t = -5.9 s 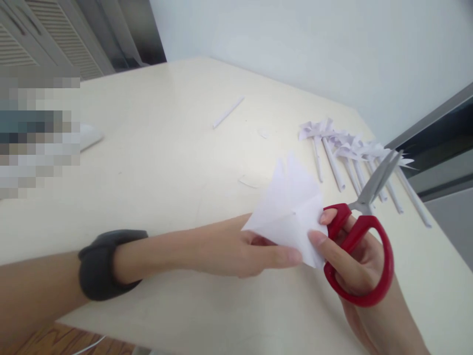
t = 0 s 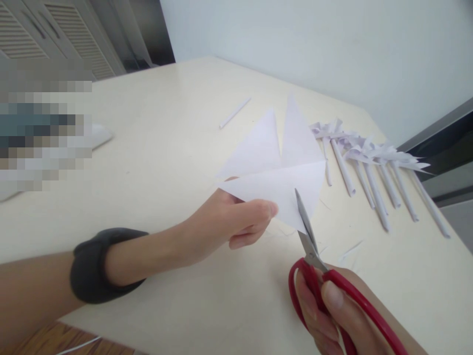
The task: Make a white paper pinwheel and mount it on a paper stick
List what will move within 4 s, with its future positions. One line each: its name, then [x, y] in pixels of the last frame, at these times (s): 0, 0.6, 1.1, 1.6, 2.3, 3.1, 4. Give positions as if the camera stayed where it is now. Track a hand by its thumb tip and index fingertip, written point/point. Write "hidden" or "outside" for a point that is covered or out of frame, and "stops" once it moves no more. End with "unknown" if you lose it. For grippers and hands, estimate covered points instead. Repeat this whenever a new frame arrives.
white paper square: [282, 170] [277, 171] [291, 180] [298, 190] [293, 190] [295, 185] [290, 241]
red-handled scissors: hidden [318, 270] [321, 274] [321, 273] [321, 271] [319, 274] [366, 226]
left hand: [278, 208]/[235, 229] [284, 204]/[249, 225] [287, 214]/[248, 238] [294, 228]/[263, 252] [293, 229]/[263, 255] [291, 217]/[267, 241] [267, 253]/[248, 264]

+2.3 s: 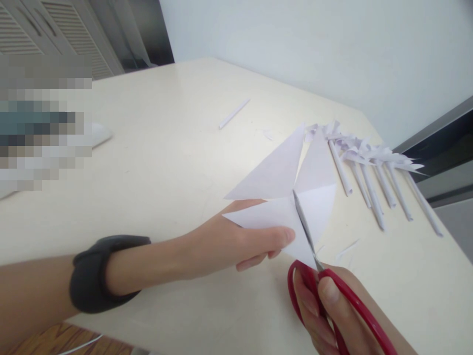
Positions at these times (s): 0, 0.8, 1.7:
white paper square: [293, 194] [294, 189] [289, 244]
red-handled scissors: [320, 274] [318, 277] [364, 230]
left hand: [293, 233]/[263, 259] [291, 221]/[267, 244] [267, 257]/[249, 267]
right hand: outside/[323, 325] [345, 289]/[324, 321] [330, 255]/[340, 264]

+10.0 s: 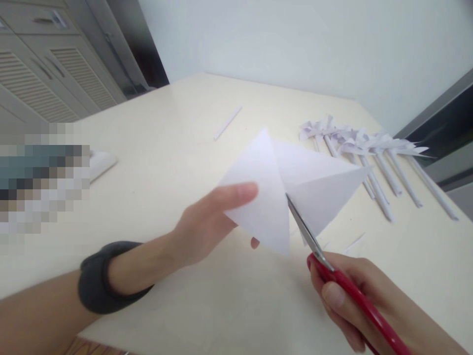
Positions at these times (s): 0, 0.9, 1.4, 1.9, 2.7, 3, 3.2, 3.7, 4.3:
white paper square: [285, 188] [274, 195] [288, 242] [292, 255] [302, 273] [302, 289] [307, 311] [299, 301] [297, 299]
red-handled scissors: hidden [330, 240] [336, 232] [316, 229] stops
left hand: [263, 185]/[258, 222] [273, 196]/[278, 187] [290, 239]/[291, 234] [287, 252]/[292, 250] [294, 244]/[292, 268] [301, 257]/[307, 261] [302, 263]/[317, 271] [295, 258]/[306, 263] [296, 256]/[305, 264]

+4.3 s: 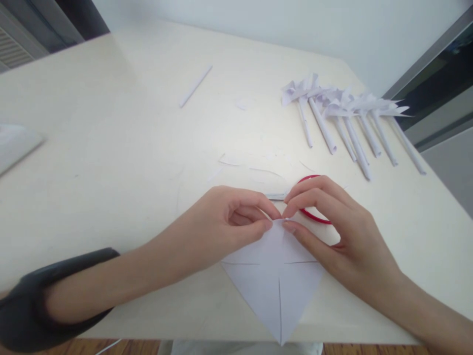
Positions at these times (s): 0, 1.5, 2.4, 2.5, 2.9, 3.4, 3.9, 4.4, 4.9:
white paper square: [276, 264] [280, 272] [282, 272] [280, 270] [275, 267] [270, 267] [267, 270] [268, 267] [269, 265]
left hand: [275, 224]/[284, 230] [277, 228]/[285, 240] [279, 225]/[286, 237] [279, 224]/[285, 234] [275, 232]/[283, 245] [269, 234]/[278, 254] [269, 236]/[276, 252] [271, 230]/[278, 240] [269, 229]/[274, 244]
right hand: [290, 222]/[289, 222] [293, 226]/[287, 230] [304, 239]/[289, 233] [307, 235]/[289, 231] [291, 221]/[289, 230] [287, 228]/[289, 236] [289, 228]/[288, 238] [288, 223]/[288, 236] [283, 228]/[286, 236]

